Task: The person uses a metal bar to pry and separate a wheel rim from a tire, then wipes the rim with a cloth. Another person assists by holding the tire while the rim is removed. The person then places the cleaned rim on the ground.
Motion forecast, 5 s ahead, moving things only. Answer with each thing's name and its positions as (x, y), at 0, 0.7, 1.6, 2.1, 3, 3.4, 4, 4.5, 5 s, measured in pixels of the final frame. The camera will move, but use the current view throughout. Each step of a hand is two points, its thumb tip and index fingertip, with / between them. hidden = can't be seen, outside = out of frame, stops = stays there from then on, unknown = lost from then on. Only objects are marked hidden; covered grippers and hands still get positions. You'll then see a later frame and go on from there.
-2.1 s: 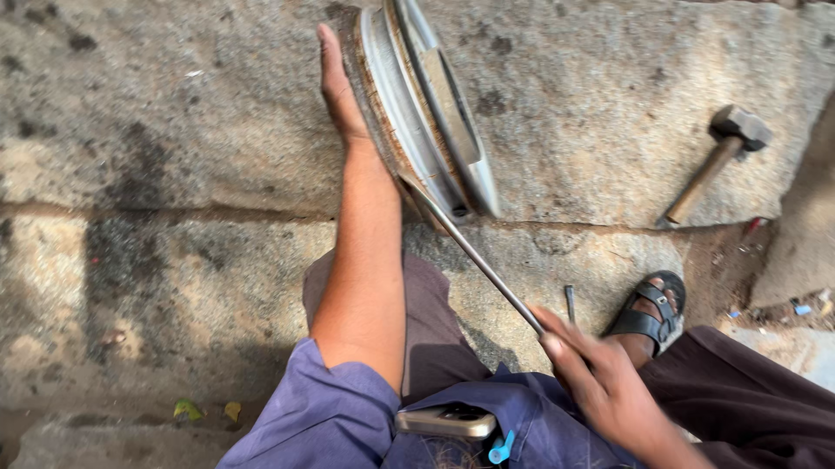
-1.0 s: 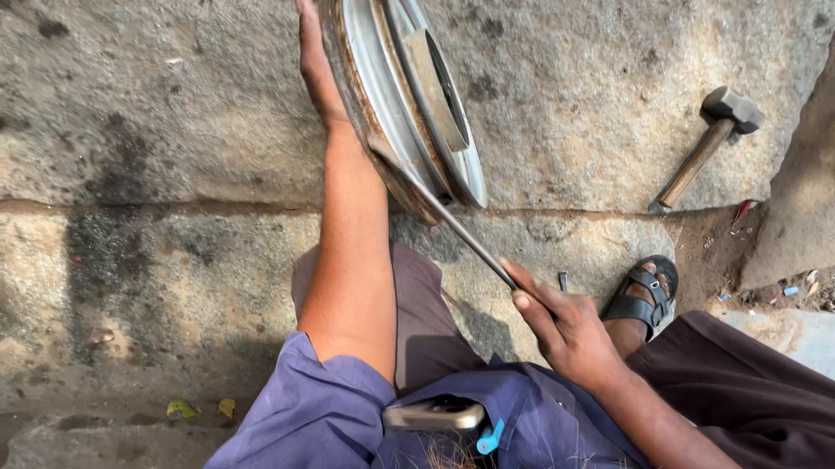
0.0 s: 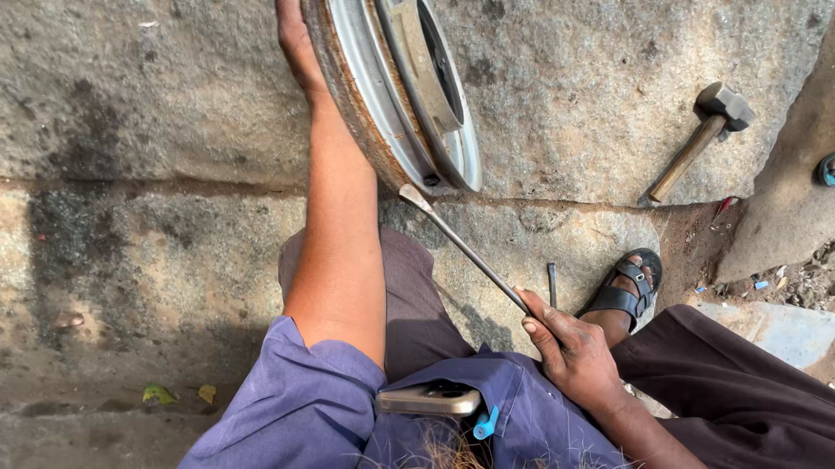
rusty silver wheel rim: (394, 81) (396, 76) (412, 79) (410, 80) (453, 89) (465, 98) (476, 91) (482, 107) (473, 100)
metal tire lever bar: (519, 302) (527, 288) (525, 260) (496, 209) (530, 222) (541, 219) (553, 291) (553, 232) (535, 227)
left hand: outside outside outside outside (395, 21)/(438, 39) (421, 17)/(468, 46) outside/(448, 43) (441, 30)/(459, 43) (434, 18)/(459, 14)
right hand: (527, 330)/(526, 293) (501, 269)/(504, 260) (499, 236)/(500, 210) (486, 231)/(487, 204) (526, 237)/(513, 171) (526, 227)/(522, 161) (540, 289)/(527, 235) (535, 255)/(541, 192) (512, 202)/(520, 140)

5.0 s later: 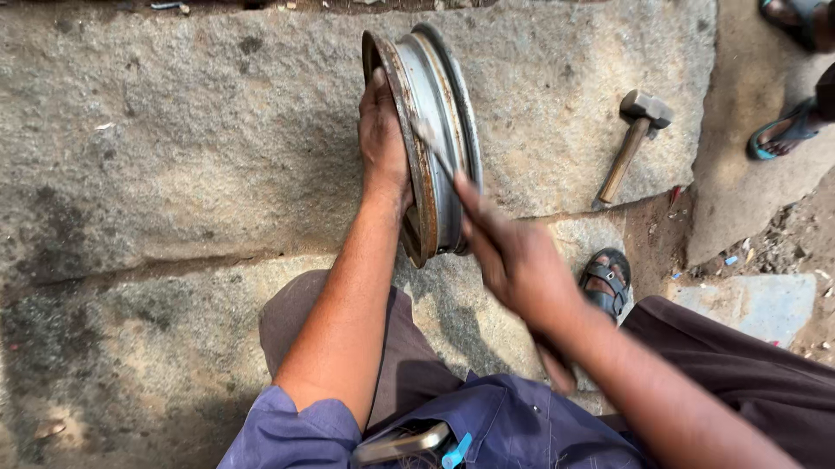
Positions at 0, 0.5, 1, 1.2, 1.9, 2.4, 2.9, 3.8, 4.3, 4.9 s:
rusty silver wheel rim: (425, 143) (416, 103) (409, 105) (399, 103) (407, 111) (415, 111) (411, 112) (408, 150) (416, 157) (416, 129)
metal tire lever bar: (493, 250) (488, 258) (475, 232) (457, 163) (464, 190) (460, 162) (467, 171) (465, 234) (496, 313) (475, 233)
left hand: (375, 82)/(401, 72) (390, 78)/(388, 51) (377, 102)/(391, 55) (367, 103)/(374, 60) (394, 105)/(406, 97) (417, 110)/(414, 100) (376, 94)/(381, 107) (360, 79)/(388, 105) (387, 78)/(397, 91) (374, 85)/(397, 111)
right hand: (469, 231)/(465, 176) (462, 227)/(461, 176) (438, 200)/(439, 145) (433, 142)/(425, 95) (444, 165)/(434, 124) (447, 141)/(437, 103) (456, 143)/(446, 105) (441, 186)/(426, 151) (449, 247)/(430, 210) (456, 214)/(443, 178)

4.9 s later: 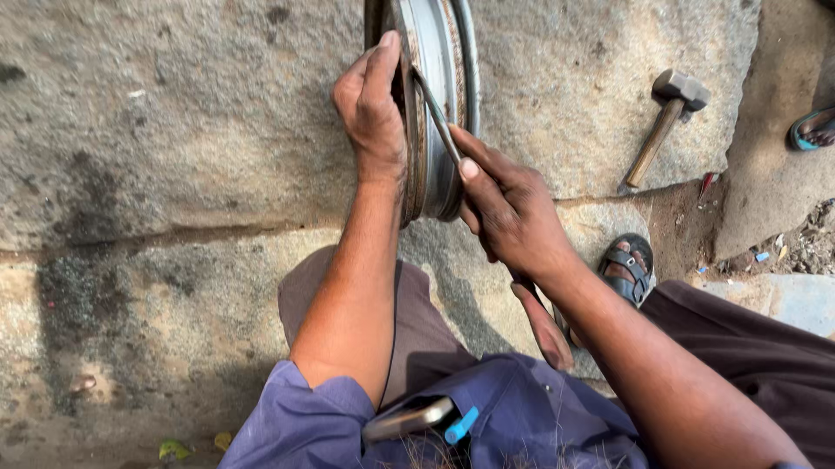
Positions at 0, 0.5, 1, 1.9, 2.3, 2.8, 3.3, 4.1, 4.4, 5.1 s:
rusty silver wheel rim: (428, 102) (420, 70) (430, 81) (438, 94) (431, 107) (438, 90) (441, 69) (438, 118) (444, 108) (438, 117)
metal tire lever bar: (488, 214) (473, 175) (477, 227) (495, 189) (483, 251) (487, 182) (491, 131) (491, 187) (508, 260) (478, 180)
left hand: (382, 53)/(408, 82) (385, 37)/(406, 43) (387, 44)/(414, 55) (408, 40)/(418, 74) (378, 43)/(396, 99) (388, 23)/(426, 73) (416, 44)/(434, 53) (390, 58)/(411, 79) (392, 46)/(401, 90) (399, 38)/(421, 66)
right hand: (467, 193)/(456, 154) (445, 137)/(440, 87) (453, 174)/(445, 129) (479, 162)/(466, 125) (474, 225)/(466, 184) (471, 156)/(467, 114) (468, 98)/(457, 53) (469, 145)/(459, 108) (478, 214)/(470, 165) (457, 141)/(449, 104)

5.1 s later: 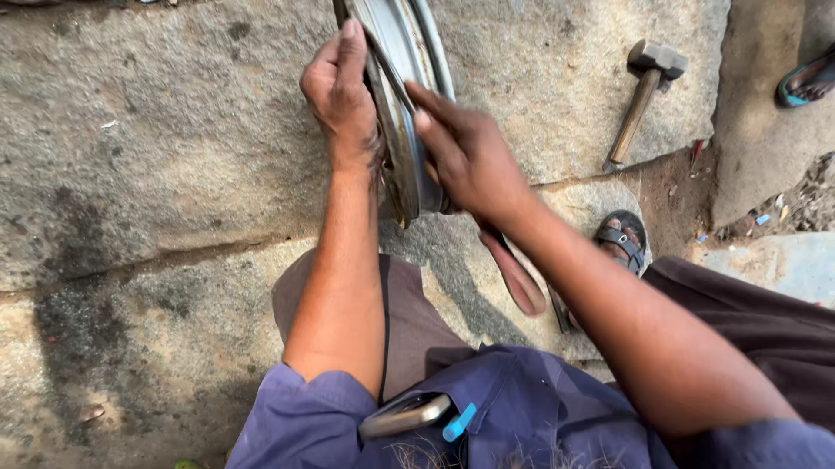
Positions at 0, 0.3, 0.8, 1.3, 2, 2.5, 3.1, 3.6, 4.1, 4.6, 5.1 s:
rusty silver wheel rim: (402, 102) (399, 56) (406, 81) (399, 87) (411, 99) (411, 93) (411, 97) (412, 97) (410, 92) (403, 89) (405, 87)
metal tire lever bar: (449, 164) (453, 163) (466, 159) (449, 147) (473, 162) (467, 158) (478, 148) (451, 123) (451, 149) (451, 166) (466, 183)
left hand: (348, 21)/(378, 49) (365, 44)/(388, 59) (361, 47)/(381, 41) (342, 48)/(378, 67) (359, 51)/(393, 55) (356, 43)/(390, 42) (301, 53)/(388, 48) (294, 46)/(386, 47) (292, 51)/(379, 42) (292, 40)/(376, 33) (292, 50)/(365, 27)
right hand: (422, 126)/(411, 86) (442, 133)/(433, 92) (438, 124)/(430, 79) (426, 129)/(417, 78) (445, 153)/(436, 102) (438, 158)/(430, 102) (454, 103)/(454, 44) (424, 83)/(411, 47) (427, 89)/(420, 34) (473, 84)/(484, 22) (447, 161)/(449, 103)

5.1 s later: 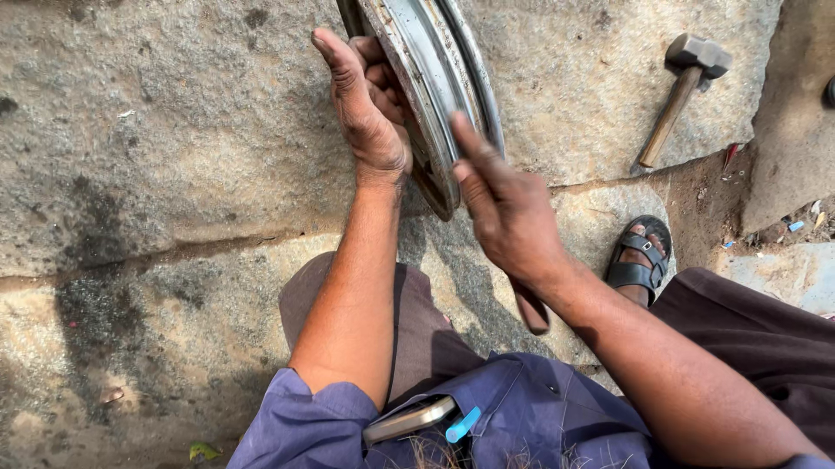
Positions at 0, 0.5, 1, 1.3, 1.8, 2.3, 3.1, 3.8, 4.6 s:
rusty silver wheel rim: (427, 94) (423, 99) (425, 104) (436, 93) (437, 102) (430, 99) (418, 100) (418, 96) (429, 139)
metal tire lever bar: (485, 190) (481, 209) (508, 250) (523, 232) (514, 211) (492, 235) (473, 101) (494, 183) (505, 230)
left hand: (318, 56)/(389, 34) (314, 49)/(392, 36) (323, 38)/(393, 25) (335, 112)/(356, 15) (322, 88)/(338, 38) (320, 94)/(350, 18) (302, 54)/(385, 86) (309, 49)/(387, 70) (391, 46)/(408, 91)
right hand: (467, 168)/(471, 110) (464, 187)/(472, 127) (488, 232)/(496, 193) (482, 218)/(489, 181) (486, 216)/(495, 176) (471, 238)/(476, 201) (435, 80)/(425, 25) (473, 170)/(471, 120) (490, 230)/(483, 176)

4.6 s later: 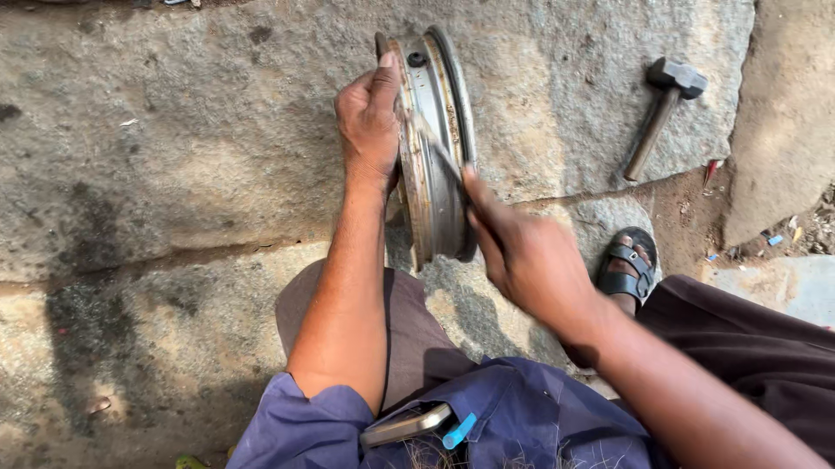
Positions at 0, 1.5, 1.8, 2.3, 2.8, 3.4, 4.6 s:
rusty silver wheel rim: (428, 149) (427, 103) (426, 110) (425, 117) (437, 124) (407, 93) (424, 129)
metal tire lever bar: (501, 234) (518, 234) (511, 266) (505, 285) (508, 282) (461, 172) (489, 252)
left hand: (393, 62)/(408, 104) (390, 57)/(410, 97) (389, 49)/(404, 94) (385, 71)/(404, 112) (385, 60)/(397, 109) (358, 70)/(405, 80) (365, 70)/(384, 40)
right hand: (486, 235)/(480, 183) (484, 217)/(484, 156) (502, 266)/(498, 219) (484, 252)/(481, 203) (492, 265)/(487, 217) (440, 163)/(440, 120) (483, 245)/(478, 202)

